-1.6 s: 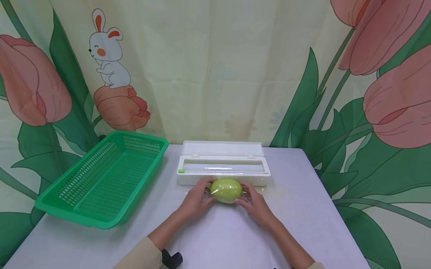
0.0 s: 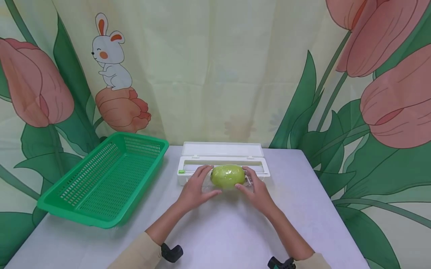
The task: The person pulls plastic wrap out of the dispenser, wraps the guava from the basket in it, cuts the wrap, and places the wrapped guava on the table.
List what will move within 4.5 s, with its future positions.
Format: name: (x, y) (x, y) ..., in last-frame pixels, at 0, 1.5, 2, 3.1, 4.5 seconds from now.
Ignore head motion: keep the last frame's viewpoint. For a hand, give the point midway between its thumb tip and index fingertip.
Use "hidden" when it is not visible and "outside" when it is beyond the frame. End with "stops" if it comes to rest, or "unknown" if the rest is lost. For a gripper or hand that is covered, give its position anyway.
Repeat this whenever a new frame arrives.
green guava: (228, 176) (228, 163) (227, 161) (227, 156) (228, 154)
clear plastic wrap: (228, 176) (228, 165) (227, 163) (227, 158) (228, 156)
left hand: (219, 179) (222, 166) (221, 163) (220, 157) (220, 155)
right hand: (241, 177) (238, 166) (238, 163) (239, 157) (240, 155)

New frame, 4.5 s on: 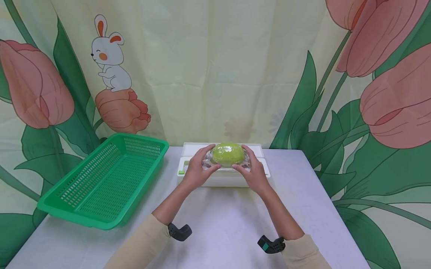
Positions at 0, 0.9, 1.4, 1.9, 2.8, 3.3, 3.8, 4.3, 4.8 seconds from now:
green guava: (228, 155) (228, 155) (228, 157) (229, 158) (230, 161) (231, 170) (227, 185) (225, 190) (228, 190)
clear plastic wrap: (228, 157) (228, 157) (228, 159) (229, 160) (229, 163) (229, 171) (225, 183) (217, 187) (218, 187)
left hand: (220, 156) (220, 157) (220, 158) (220, 159) (220, 163) (221, 172) (219, 185) (219, 190) (210, 184)
right hand: (239, 155) (240, 156) (241, 159) (242, 159) (243, 163) (243, 172) (239, 185) (228, 194) (230, 192)

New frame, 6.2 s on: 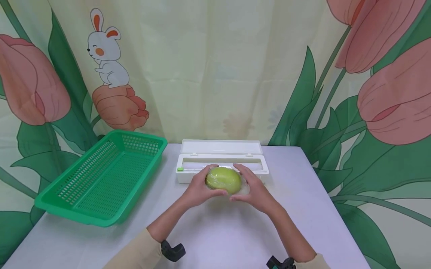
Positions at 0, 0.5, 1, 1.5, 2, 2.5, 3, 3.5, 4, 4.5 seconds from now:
green guava: (224, 180) (219, 178) (217, 175) (218, 175) (219, 178) (223, 175) (225, 171) (221, 167) (223, 163) (224, 163)
clear plastic wrap: (226, 179) (230, 178) (232, 175) (225, 174) (221, 176) (223, 174) (225, 170) (222, 166) (223, 163) (224, 163)
left hand: (226, 181) (220, 177) (217, 175) (219, 174) (220, 176) (218, 174) (217, 167) (214, 168) (213, 165) (214, 164)
right hand: (233, 182) (250, 178) (259, 174) (240, 173) (228, 178) (233, 173) (233, 171) (233, 168) (234, 164) (236, 165)

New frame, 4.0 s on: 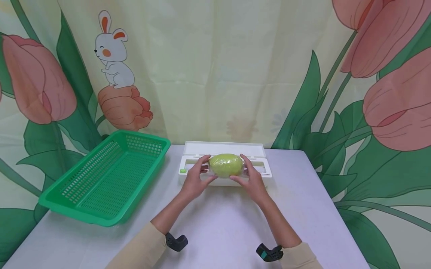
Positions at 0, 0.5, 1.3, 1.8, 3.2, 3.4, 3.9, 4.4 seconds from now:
green guava: (226, 165) (227, 165) (228, 161) (229, 160) (231, 158) (232, 157) (234, 157) (237, 156)
clear plastic wrap: (226, 165) (227, 165) (228, 162) (229, 161) (231, 159) (232, 158) (234, 158) (237, 158)
left hand: (216, 167) (217, 166) (217, 162) (218, 161) stops
right hand: (237, 166) (238, 167) (241, 163) (242, 163) (246, 161) (247, 161) (250, 162) (253, 162)

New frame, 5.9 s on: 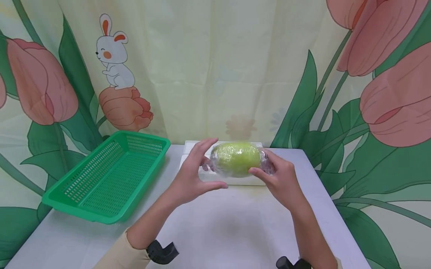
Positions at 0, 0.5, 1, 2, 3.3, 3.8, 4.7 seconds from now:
green guava: (238, 159) (233, 173) (231, 180) (230, 178) (226, 175) stops
clear plastic wrap: (237, 160) (230, 172) (231, 178) (223, 177) (229, 175) stops
left hand: (224, 163) (226, 170) (225, 177) (213, 171) (226, 177) stops
right hand: (254, 161) (243, 170) (238, 178) (235, 180) (241, 177) (254, 170) (248, 170)

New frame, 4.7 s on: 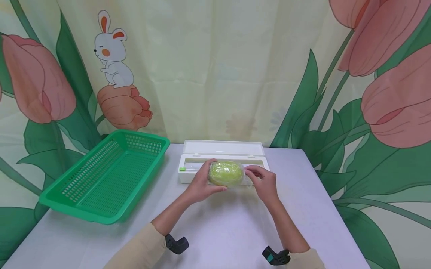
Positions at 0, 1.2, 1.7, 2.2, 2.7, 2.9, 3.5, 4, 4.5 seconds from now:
green guava: (226, 173) (226, 172) (228, 170) (227, 163) (227, 159) (228, 158) (229, 153) stops
clear plastic wrap: (230, 173) (226, 171) (228, 169) (227, 163) (227, 160) (228, 159) (229, 155) stops
left hand: (225, 175) (227, 172) (223, 170) (220, 164) (220, 161) (221, 159) (221, 156) stops
right hand: (248, 170) (233, 172) (238, 172) (239, 165) (240, 161) (241, 160) (243, 157) stops

